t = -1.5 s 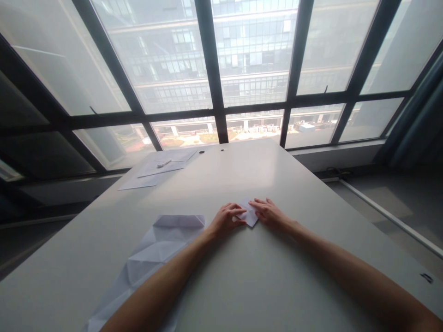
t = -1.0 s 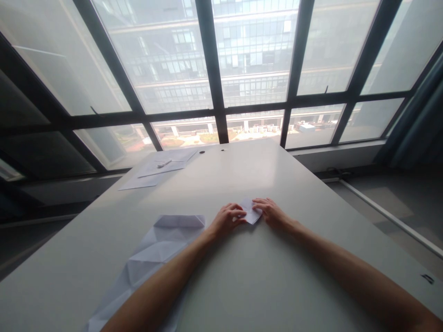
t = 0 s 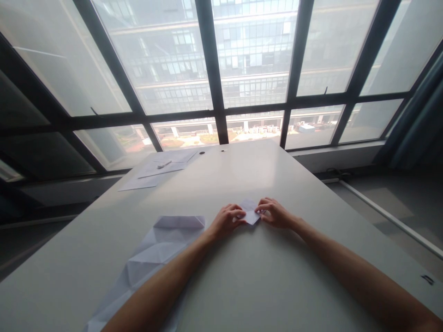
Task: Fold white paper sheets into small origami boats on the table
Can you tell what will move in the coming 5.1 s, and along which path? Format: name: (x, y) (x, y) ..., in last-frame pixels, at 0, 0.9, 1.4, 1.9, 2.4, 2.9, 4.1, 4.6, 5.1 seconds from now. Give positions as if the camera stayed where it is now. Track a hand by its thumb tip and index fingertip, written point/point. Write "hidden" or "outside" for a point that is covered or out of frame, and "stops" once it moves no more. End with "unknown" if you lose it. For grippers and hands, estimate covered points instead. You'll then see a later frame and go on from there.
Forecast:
left hand: (247, 222)/(247, 216) (240, 215)/(242, 209) (238, 210)/(241, 206) (238, 211)/(244, 210) (241, 215)/(244, 211) (242, 214)/(246, 209) (245, 219)/(247, 209) (245, 219)/(250, 213) (246, 220)/(248, 220)
right hand: (261, 216)/(255, 214) (257, 215)/(256, 216) (261, 206)/(257, 202) (261, 208)/(255, 207) (259, 209)/(255, 209) (259, 210)/(256, 212) (257, 211)/(251, 211) (256, 212)/(252, 212) (259, 208)/(254, 202)

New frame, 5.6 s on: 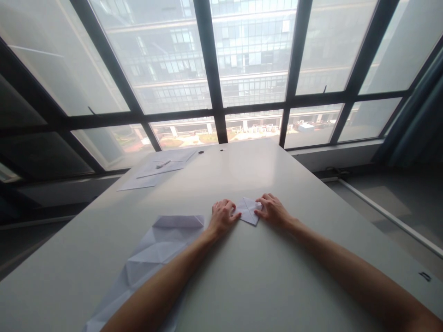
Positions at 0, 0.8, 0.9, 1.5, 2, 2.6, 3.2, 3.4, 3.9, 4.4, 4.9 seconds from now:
small folded white origami paper: (248, 210) (250, 210) (250, 208) (249, 201) (247, 202) (248, 210) stops
left hand: (240, 213)/(236, 210) (241, 216)/(240, 208) (241, 214)/(238, 205) (237, 206)/(238, 199) (236, 204)/(239, 204) (244, 219)/(248, 214) stops
right hand: (256, 211)/(256, 204) (257, 211)/(260, 204) (257, 207)/(259, 198) (256, 202)/(254, 194) (256, 202)/(255, 201) (256, 214)/(251, 212) (252, 214)/(250, 218) (254, 214)/(251, 217) (257, 211)/(255, 214) stops

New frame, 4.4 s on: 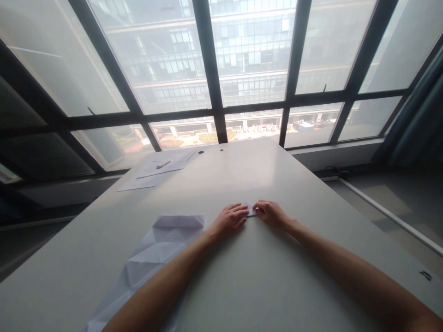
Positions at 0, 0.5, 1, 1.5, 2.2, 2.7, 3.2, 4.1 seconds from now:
left hand: (244, 220)/(251, 213) (245, 219)/(251, 214) (243, 214)/(241, 217) (241, 214)/(240, 218) (240, 213)/(241, 217) (243, 218)/(242, 215) (243, 217)/(241, 217) (244, 219)/(242, 213)

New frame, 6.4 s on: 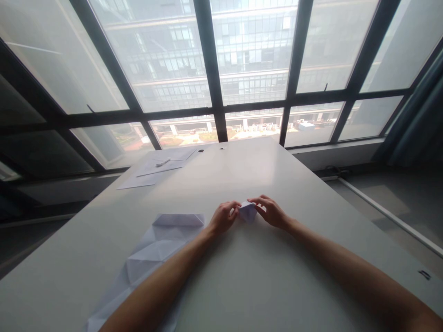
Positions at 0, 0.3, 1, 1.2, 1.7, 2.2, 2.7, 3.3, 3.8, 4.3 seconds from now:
left hand: (239, 208)/(243, 208) (239, 206)/(241, 210) (243, 215)/(243, 212) (244, 218)/(243, 212) (243, 217)/(246, 211) (243, 218)/(245, 210) (243, 217)/(246, 209) (242, 215)/(246, 210) (241, 215)/(247, 208) (244, 218)/(248, 209)
right hand: (255, 207)/(248, 201) (253, 210)/(247, 208) (250, 221)/(249, 221) (248, 221)/(249, 220) (249, 221)/(249, 219) (249, 220)/(247, 218) (248, 222)/(247, 216) (249, 221)/(245, 216) stops

